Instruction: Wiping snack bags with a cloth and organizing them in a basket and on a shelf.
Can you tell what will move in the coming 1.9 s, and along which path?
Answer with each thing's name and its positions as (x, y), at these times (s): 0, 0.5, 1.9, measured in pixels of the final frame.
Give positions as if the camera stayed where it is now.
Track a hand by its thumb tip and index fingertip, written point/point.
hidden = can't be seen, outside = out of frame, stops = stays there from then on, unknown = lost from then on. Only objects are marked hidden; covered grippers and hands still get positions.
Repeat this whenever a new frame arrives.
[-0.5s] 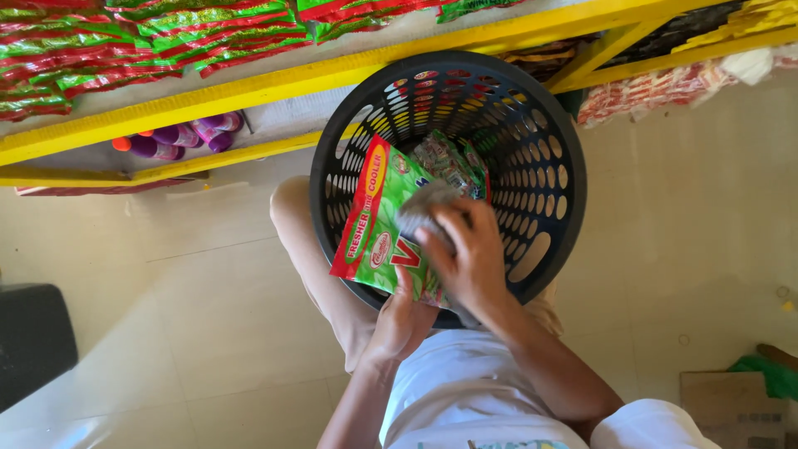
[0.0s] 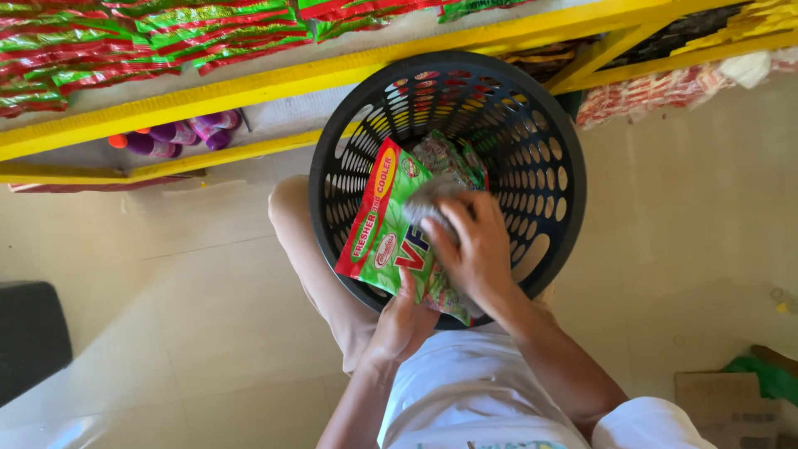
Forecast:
green and red candy bag: (409, 232) (429, 212) (406, 231)
gray cloth: (436, 212) (435, 243) (430, 227)
left hand: (404, 270)/(440, 242) (403, 292)/(445, 284) (369, 267)/(411, 236)
right hand: (424, 229)/(437, 205) (416, 308)/(401, 263) (404, 259)/(385, 220)

